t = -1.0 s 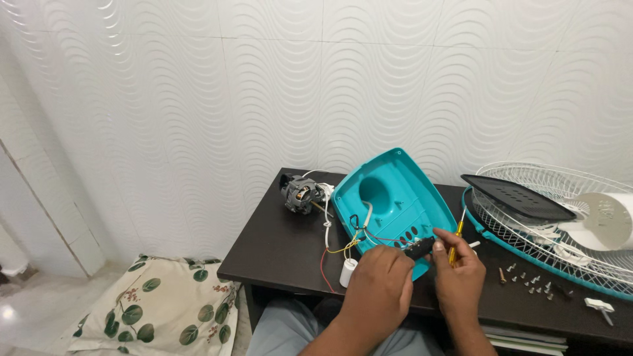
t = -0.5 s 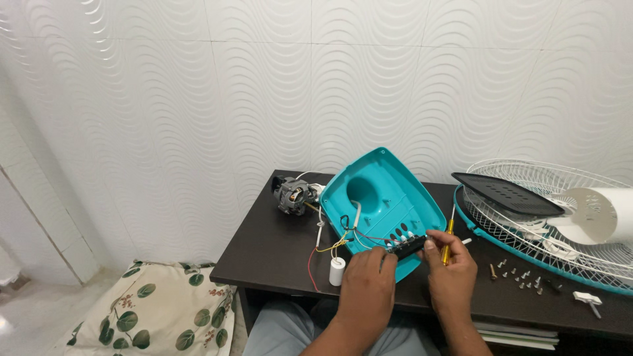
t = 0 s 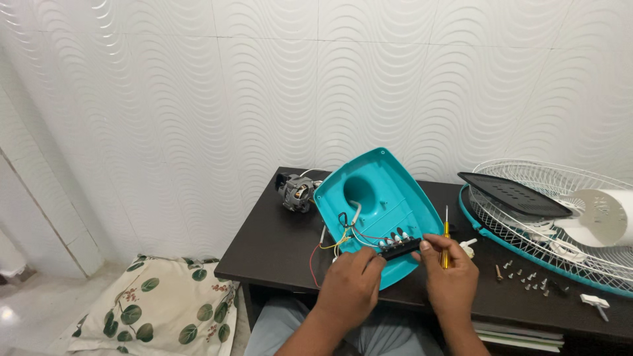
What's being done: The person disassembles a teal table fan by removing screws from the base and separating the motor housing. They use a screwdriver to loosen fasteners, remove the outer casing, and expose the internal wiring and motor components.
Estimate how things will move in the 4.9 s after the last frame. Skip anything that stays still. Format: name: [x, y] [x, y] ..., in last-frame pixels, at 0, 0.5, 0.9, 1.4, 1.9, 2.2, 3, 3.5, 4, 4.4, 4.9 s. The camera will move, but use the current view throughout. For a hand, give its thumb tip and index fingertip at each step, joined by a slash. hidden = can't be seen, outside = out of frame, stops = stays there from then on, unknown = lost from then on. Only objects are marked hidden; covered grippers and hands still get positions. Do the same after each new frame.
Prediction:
teal plastic fan base: [378, 212] [371, 210] [364, 211] [363, 212] [359, 209] [353, 213] [369, 211] stops
black switch block with white buttons: [400, 248] [394, 251] [389, 240] [361, 237] [360, 239] [359, 240] [374, 245] [374, 248] stops
yellow-handled screwdriver: [446, 240] [444, 235] [441, 224] [427, 259] [422, 264] hidden hidden hidden hidden hidden hidden
left hand: [376, 275]/[382, 262] [392, 280]/[384, 251] [388, 257]/[379, 229] [366, 249]/[360, 234] [367, 248]/[346, 221] [369, 250]/[352, 230] [365, 253]/[360, 232] [366, 254]/[362, 230] [371, 258]/[360, 229] stops
right hand: [424, 242]/[423, 236] [420, 241]/[420, 237] [424, 227]/[417, 224] [425, 271]/[432, 253] [435, 242]/[432, 237] [375, 238]/[372, 225] [387, 253]/[389, 228] [385, 258]/[385, 235] [382, 260]/[382, 241] [388, 259]/[386, 234] [385, 260]/[387, 237]

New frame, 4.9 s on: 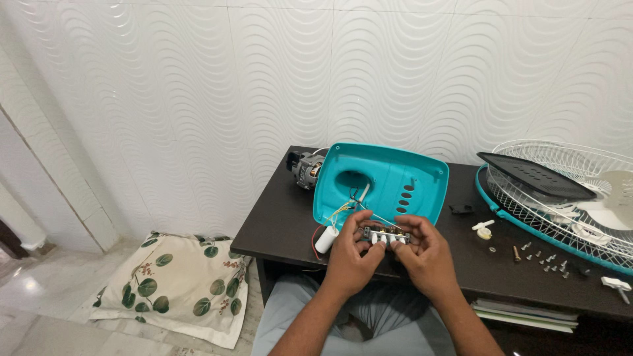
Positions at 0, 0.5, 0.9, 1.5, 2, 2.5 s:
black switch block with white buttons: [385, 235] [383, 234] [383, 233] [395, 235] [411, 220] [407, 209]
left hand: [379, 243]/[369, 213] [376, 240]/[368, 212] [375, 242]/[368, 213] [401, 249]/[377, 207] [399, 221]/[399, 201] [402, 217]/[398, 206]
right hand: [396, 242]/[397, 219] [400, 245]/[397, 216] [399, 245]/[395, 218] [387, 246]/[401, 224] [407, 231]/[421, 210] [426, 218]/[435, 205]

